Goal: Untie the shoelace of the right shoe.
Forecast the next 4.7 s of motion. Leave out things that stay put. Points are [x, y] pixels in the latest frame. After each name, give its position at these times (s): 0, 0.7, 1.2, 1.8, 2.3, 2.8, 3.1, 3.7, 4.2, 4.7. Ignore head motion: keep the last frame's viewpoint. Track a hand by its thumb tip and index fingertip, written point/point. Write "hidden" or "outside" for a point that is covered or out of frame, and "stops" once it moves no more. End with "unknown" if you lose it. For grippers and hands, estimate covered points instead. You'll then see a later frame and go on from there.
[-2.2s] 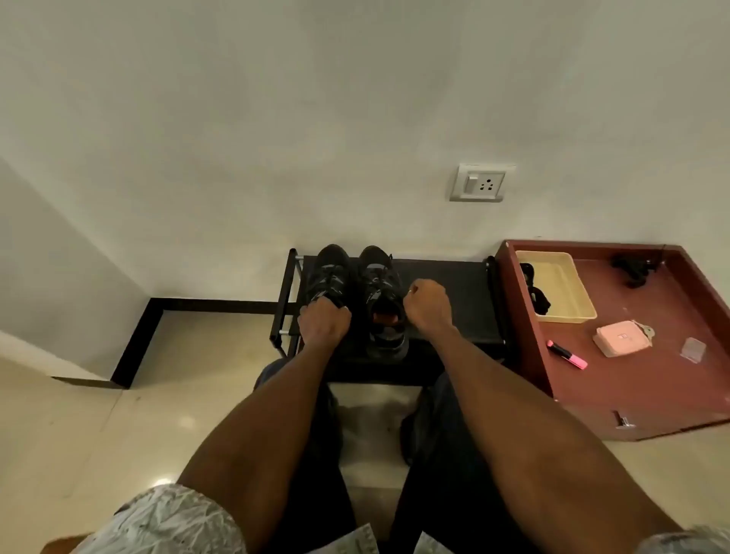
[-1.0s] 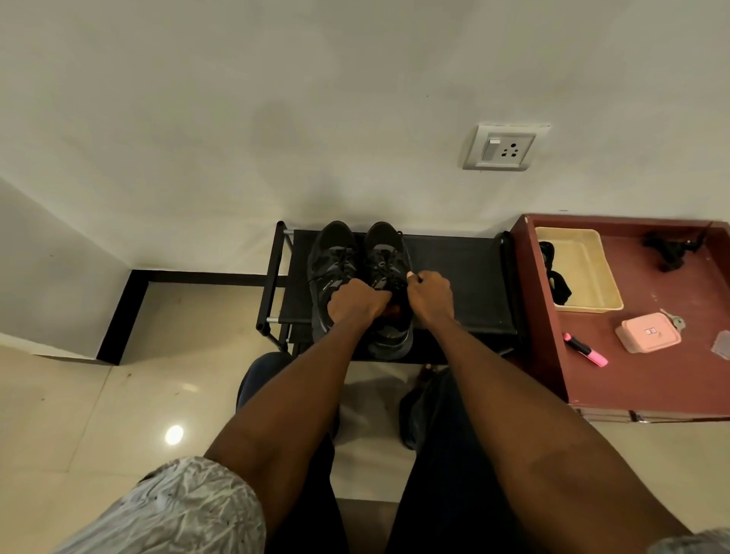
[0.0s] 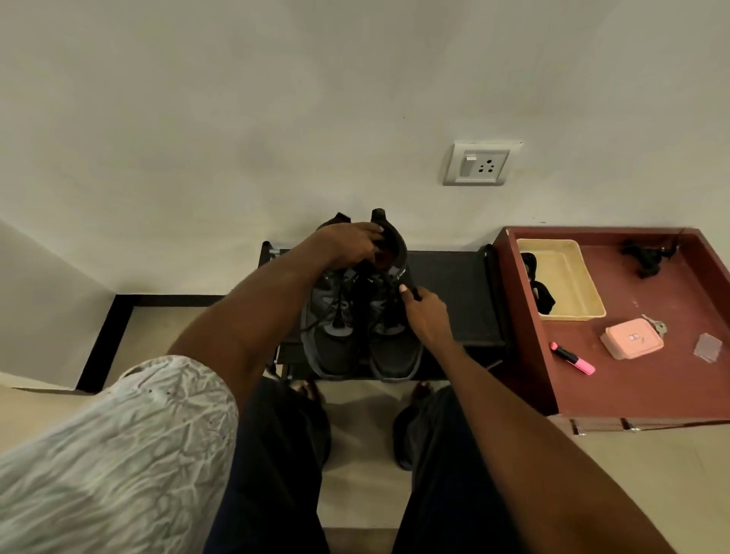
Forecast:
black shoelace: [389, 299] [392, 294] [391, 302] [393, 288] [391, 287] [391, 280] [395, 284] [391, 281] [391, 285] [386, 280]
left hand: [358, 254]/[373, 258] [359, 262]/[375, 253] [350, 296]/[355, 307] [370, 280]/[370, 275] [353, 267]/[355, 257] [371, 263]/[369, 269] [386, 282]/[373, 291] [352, 265]/[358, 273] [344, 270]/[339, 249] [358, 265]/[363, 268]
right hand: [404, 287]/[406, 301] [408, 296]/[414, 307] [429, 305]/[422, 310] [408, 295]/[416, 302] [431, 277]/[429, 280] [406, 279]/[406, 285] [408, 279]/[406, 278] [427, 276]/[418, 281] [438, 280]/[441, 276] [401, 278]/[402, 287]

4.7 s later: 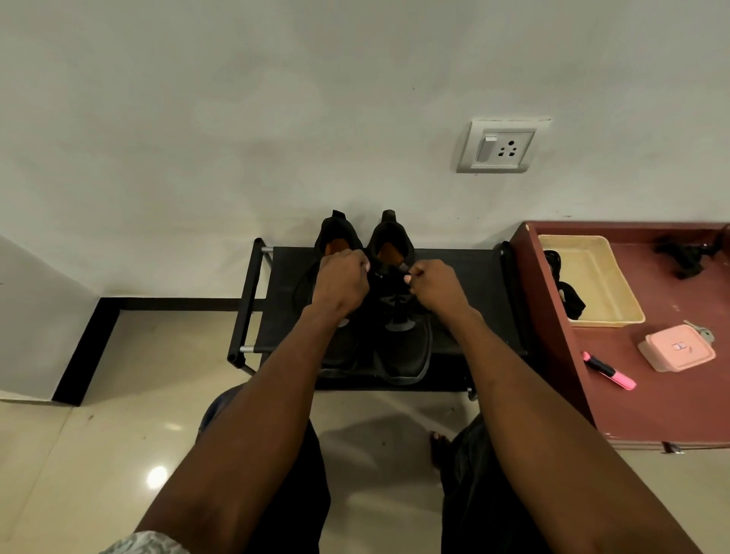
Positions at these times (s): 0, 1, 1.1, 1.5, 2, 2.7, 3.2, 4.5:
black shoelace: [391, 279] [395, 280] [396, 283] [394, 305] [396, 278] [401, 279] [402, 279] [403, 273]
left hand: [360, 262]/[366, 265] [384, 273]/[378, 280] [379, 275]/[373, 290] [371, 318]/[370, 324] [391, 253]/[369, 268] [379, 263]/[372, 272] [382, 266]/[376, 274] [396, 276]/[400, 266]
right hand: [408, 276]/[411, 287] [406, 281]/[411, 290] [411, 284]/[412, 295] [414, 321]/[414, 330] [393, 254]/[412, 270] [420, 265]/[423, 274] [413, 264]/[426, 278] [411, 270]/[408, 273]

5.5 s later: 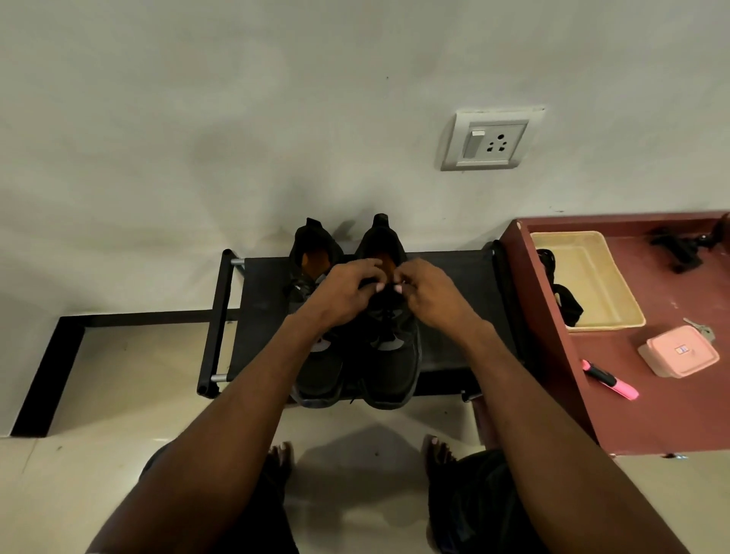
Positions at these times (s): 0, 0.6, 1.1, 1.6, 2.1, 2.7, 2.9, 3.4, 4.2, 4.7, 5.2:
black shoelace: [389, 291] [390, 279] [386, 279] [386, 276] [404, 262] [389, 377] [388, 333] [385, 292] [398, 284] [376, 275] [360, 254]
left hand: [375, 286]/[382, 285] [374, 271]/[382, 265] [366, 268]/[371, 261] [355, 252]/[361, 238] [355, 236]/[371, 256] [354, 413]/[332, 422] [364, 343]/[365, 350] [385, 264]/[358, 282] [400, 281]/[395, 283] [363, 262]/[366, 246] [324, 232]/[327, 232]
right hand: [400, 286]/[396, 285] [407, 277]/[404, 282] [410, 269]/[397, 263] [396, 259]/[400, 259] [450, 210]/[440, 230] [429, 397]/[451, 408] [428, 365]/[435, 374] [384, 268]/[407, 283] [401, 277]/[404, 284] [400, 272]/[406, 286] [407, 268]/[419, 283]

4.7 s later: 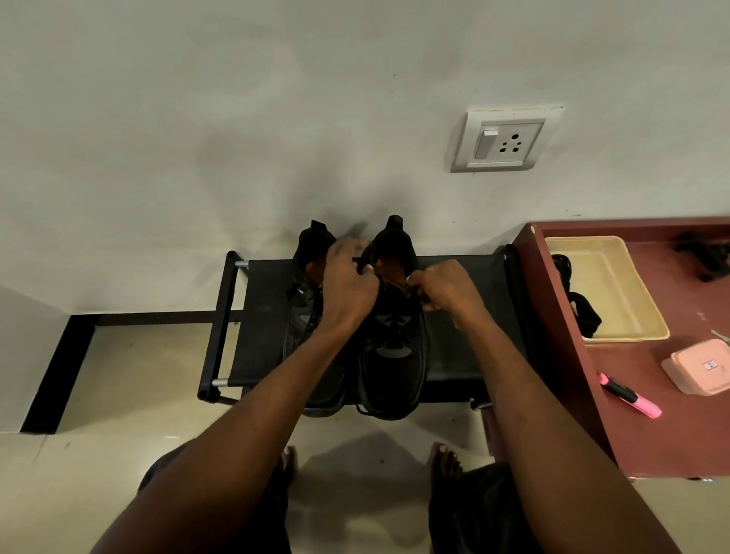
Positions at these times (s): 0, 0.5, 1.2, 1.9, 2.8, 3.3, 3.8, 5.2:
black shoelace: [382, 281] [365, 259] [382, 262] [395, 287] [399, 309] [394, 297] [413, 285] [427, 291]
left hand: [368, 267]/[371, 250] [328, 236]/[331, 236] [358, 233]/[362, 235] [390, 250]/[394, 253] [367, 279]/[362, 293] [379, 274]/[371, 293] [388, 278]/[375, 296] [376, 284]/[368, 297]
right hand: [407, 278]/[413, 293] [414, 274]/[427, 290] [420, 274]/[434, 291] [420, 273]/[431, 293] [431, 278]/[439, 292] [394, 294]/[391, 286] [434, 282]/[430, 259] [468, 251]/[498, 235]

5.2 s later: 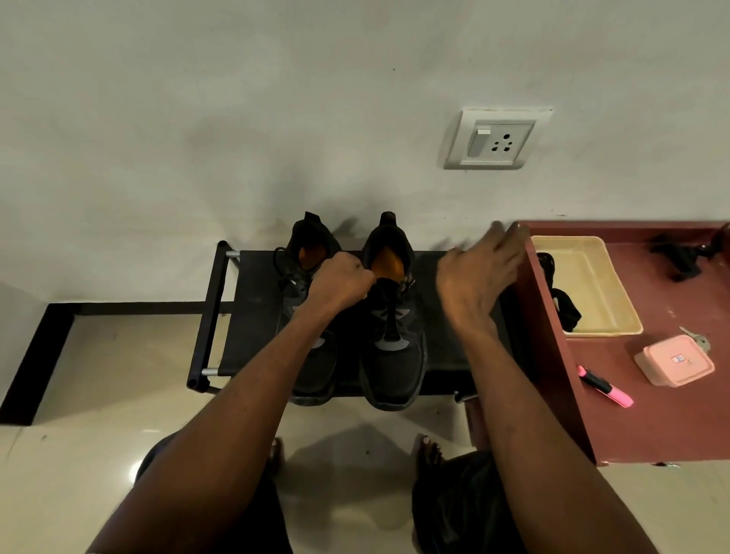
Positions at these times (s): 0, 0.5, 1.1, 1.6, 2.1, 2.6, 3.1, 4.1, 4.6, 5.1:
black shoelace: [417, 283] [396, 306] [388, 297] [392, 294] [417, 278] [420, 264] [386, 293] [395, 303] [394, 290] [397, 294]
left hand: [368, 276]/[360, 289] [364, 285]/[355, 294] [372, 274]/[364, 295] [372, 276]/[361, 293] [362, 271]/[351, 285] [359, 274]/[357, 290] [361, 275]/[359, 288] [363, 279]/[358, 273] [393, 275]/[391, 281] [395, 286]/[398, 272]
right hand: [459, 246]/[487, 231] [427, 278]/[429, 290] [383, 294]/[386, 286] [394, 288]/[389, 264] [458, 260]/[463, 236] [458, 247]/[454, 239] [384, 290]/[376, 282] [418, 279]/[422, 293] [415, 276]/[419, 288] [416, 276]/[425, 291]

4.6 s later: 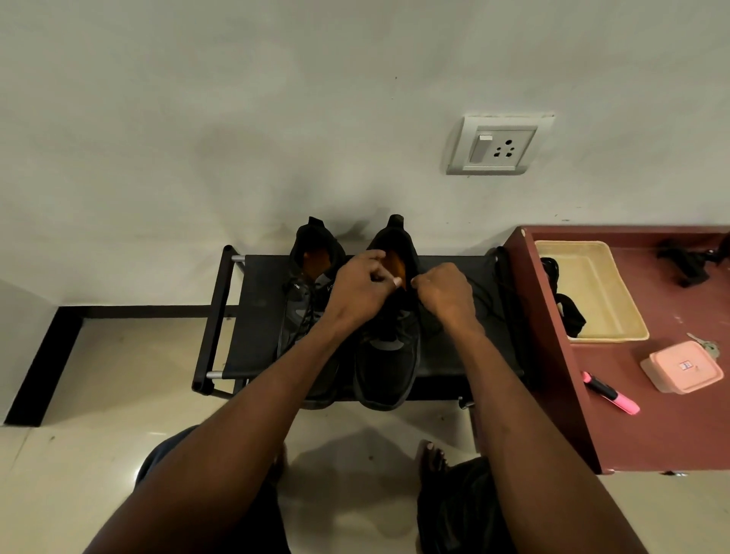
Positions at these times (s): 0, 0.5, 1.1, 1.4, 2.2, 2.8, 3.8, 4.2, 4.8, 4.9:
black shoelace: [397, 295] [400, 299] [369, 280] [401, 298] [391, 309] [401, 300] [394, 290] [383, 280] [359, 254] [371, 300]
left hand: [395, 280]/[393, 286] [398, 291]/[401, 277] [335, 238]/[329, 208] [404, 289]/[402, 285] [384, 271]/[366, 282] [404, 291]/[402, 284] [387, 270]/[392, 272] [372, 262]/[379, 238] [317, 224]/[322, 224] [306, 237]/[303, 216]
right hand: [418, 281]/[421, 293] [419, 281]/[428, 295] [420, 279]/[430, 293] [418, 275]/[427, 293] [398, 279]/[417, 294] [416, 281]/[428, 297] [425, 282]/[432, 293] stops

